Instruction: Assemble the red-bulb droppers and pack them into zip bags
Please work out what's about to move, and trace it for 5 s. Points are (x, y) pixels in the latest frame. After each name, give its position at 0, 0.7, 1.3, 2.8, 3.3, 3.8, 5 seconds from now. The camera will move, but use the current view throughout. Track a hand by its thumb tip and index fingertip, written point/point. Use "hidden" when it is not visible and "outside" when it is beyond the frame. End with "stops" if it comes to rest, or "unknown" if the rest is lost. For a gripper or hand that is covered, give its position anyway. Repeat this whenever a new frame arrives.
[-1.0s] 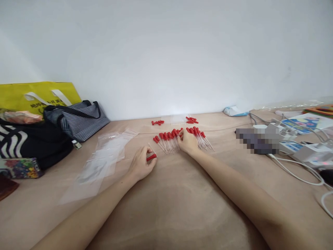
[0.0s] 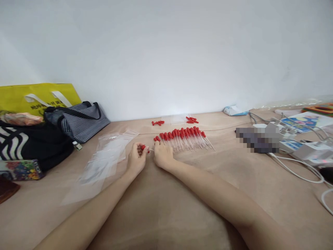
red rubber bulb: (143, 147) (165, 160) (167, 156) (167, 164) (169, 166) (160, 149) hidden
clear dropper tube: (151, 149) (179, 159) (179, 160) (176, 164) (174, 165) (171, 158) hidden
left hand: (147, 147)/(144, 146) (166, 161)/(170, 157) (167, 158)/(171, 157) (172, 165)/(172, 168) (173, 166)/(173, 169) (167, 153)/(164, 150) (160, 167)/(161, 156)
right hand: (157, 151)/(156, 147) (188, 159)/(186, 160) (182, 159)/(184, 159) (182, 163)/(180, 165) (177, 164)/(176, 168) (178, 164)/(175, 165) (184, 165)/(180, 158)

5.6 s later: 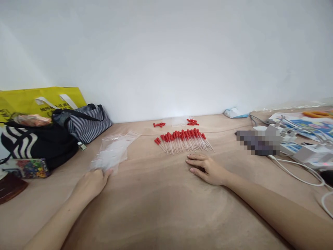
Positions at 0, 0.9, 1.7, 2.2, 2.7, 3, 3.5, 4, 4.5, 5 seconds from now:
clear zip bag: (94, 177) (189, 167) (185, 168) (186, 168) (184, 170) (183, 169) (184, 171) (185, 170) (184, 168) (186, 170)
red-bulb dropper: (160, 146) (160, 146) (160, 146) (160, 146) (160, 146) (159, 146) (147, 162) (158, 164) (177, 169) (180, 172)
left hand: (111, 168)/(102, 175) (187, 184)/(184, 193) (172, 174)/(178, 171) (172, 179)/(178, 176) (157, 142)/(156, 139) (158, 141)/(156, 140) (139, 154)/(139, 154) (151, 161)/(149, 160) (173, 172)/(170, 167) (170, 173)/(171, 170)
right hand: (192, 171)/(185, 162) (196, 166)/(189, 157) (186, 185)/(181, 157) (191, 186)/(183, 157) (189, 182)/(181, 159) (189, 182)/(181, 160) (189, 181)/(182, 160) (189, 181)/(182, 160) (185, 182)/(179, 160) (199, 183)/(190, 154)

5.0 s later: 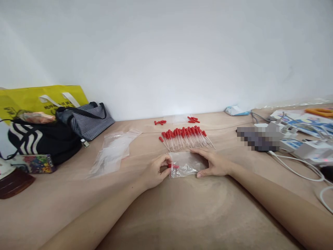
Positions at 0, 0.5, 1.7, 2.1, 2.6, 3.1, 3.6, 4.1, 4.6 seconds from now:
red-bulb dropper: hidden (165, 144) (146, 151) (147, 157) (169, 159) (180, 157) stops
red-bulb dropper: hidden hidden (161, 143) (154, 149) (154, 149) (151, 159) (147, 159) (140, 155) (146, 161)
red-bulb dropper: hidden hidden (163, 141) (157, 145) (157, 145) (153, 155) (148, 157) (142, 154) (146, 159)
left hand: (171, 168)/(172, 166) (171, 168)/(169, 158) (138, 150)/(140, 151) (140, 158)/(140, 158) (163, 159)/(163, 159) (160, 159)/(160, 156) (145, 161)/(143, 160) (138, 158)/(136, 158) (143, 162)/(141, 161)

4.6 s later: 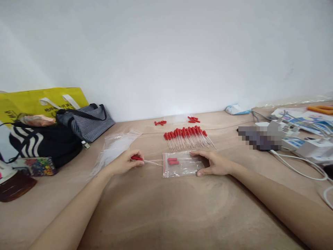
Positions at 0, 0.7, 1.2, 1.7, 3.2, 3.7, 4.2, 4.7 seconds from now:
red-bulb dropper: (147, 162) (155, 165) (165, 163) (174, 162) hidden hidden hidden hidden
red-bulb dropper: (147, 160) (155, 163) (166, 161) (174, 160) hidden hidden hidden hidden
left hand: (144, 163)/(142, 162) (155, 165)/(152, 166) (163, 161)/(162, 160) (166, 163)/(164, 159) (170, 163)/(167, 160) (170, 161)/(170, 161) (167, 162)/(172, 157) (172, 167)/(175, 154)
right hand: (199, 177)/(190, 154) (199, 177)/(190, 154) (199, 177)/(190, 154) (200, 177)/(190, 154) (195, 171)/(190, 157) (193, 171)/(188, 156) (195, 172)/(191, 158) (195, 170)/(193, 155)

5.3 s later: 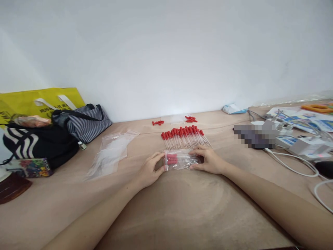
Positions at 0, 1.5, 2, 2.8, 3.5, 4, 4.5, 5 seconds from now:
red-bulb dropper: (166, 142) (166, 142) (143, 150) (147, 151) (153, 151) (155, 152) (159, 153) (169, 154)
left hand: (167, 166)/(169, 154) (163, 130)/(162, 132) (133, 145)/(130, 144) (139, 148)/(135, 147) (143, 151)/(141, 150) (147, 152)/(144, 151) (150, 151)/(148, 151) (165, 156)/(165, 153)
right hand: (191, 170)/(188, 156) (187, 169)/(185, 156) (188, 170)/(185, 157) (188, 169)/(185, 156) (188, 169)/(185, 157) (188, 170)/(185, 160) stops

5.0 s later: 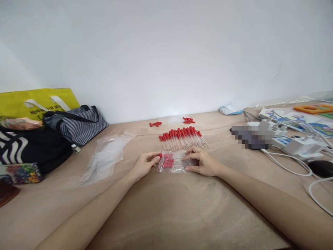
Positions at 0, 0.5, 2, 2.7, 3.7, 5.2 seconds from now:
clear zip bag: (176, 161) (177, 161) (178, 160) (178, 162) (154, 169) (141, 145)
left hand: (163, 159)/(163, 155) (165, 156)/(162, 155) (166, 159)/(169, 155) (165, 162)/(160, 167) (145, 163)/(140, 160) (114, 160)/(116, 161)
right hand: (187, 171)/(182, 162) (187, 171)/(184, 160) (187, 171)/(188, 161) (187, 176)/(184, 159) stops

